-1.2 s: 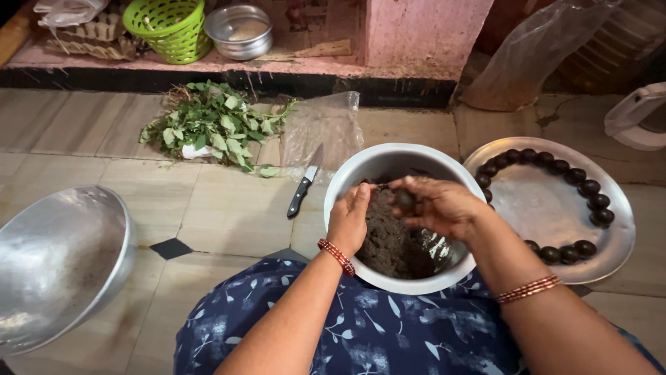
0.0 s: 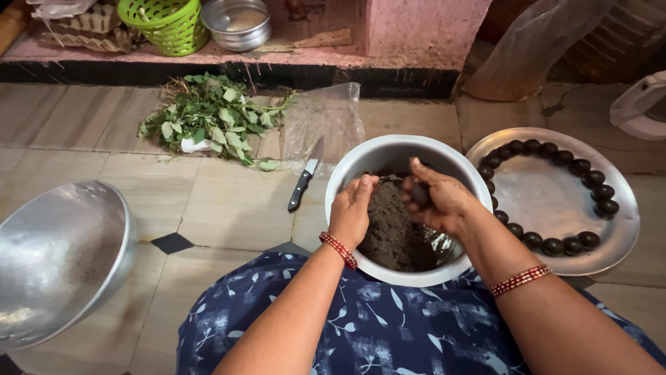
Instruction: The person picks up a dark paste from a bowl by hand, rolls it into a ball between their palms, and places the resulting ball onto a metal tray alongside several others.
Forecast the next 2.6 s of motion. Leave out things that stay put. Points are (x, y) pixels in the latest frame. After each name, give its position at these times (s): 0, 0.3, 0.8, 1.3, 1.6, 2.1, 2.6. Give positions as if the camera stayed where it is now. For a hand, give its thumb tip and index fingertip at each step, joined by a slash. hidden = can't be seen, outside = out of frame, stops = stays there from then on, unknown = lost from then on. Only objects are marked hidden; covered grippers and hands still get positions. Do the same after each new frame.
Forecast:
dark paste ball: (419, 194) (425, 183) (412, 186) (432, 190) (417, 178) (428, 187) (434, 185)
right hand: (416, 154)/(416, 185) (430, 147)/(411, 176) (424, 158)/(412, 179) (431, 145)/(427, 185) (425, 153)/(405, 173) (429, 144)/(422, 182) (431, 146)/(426, 181)

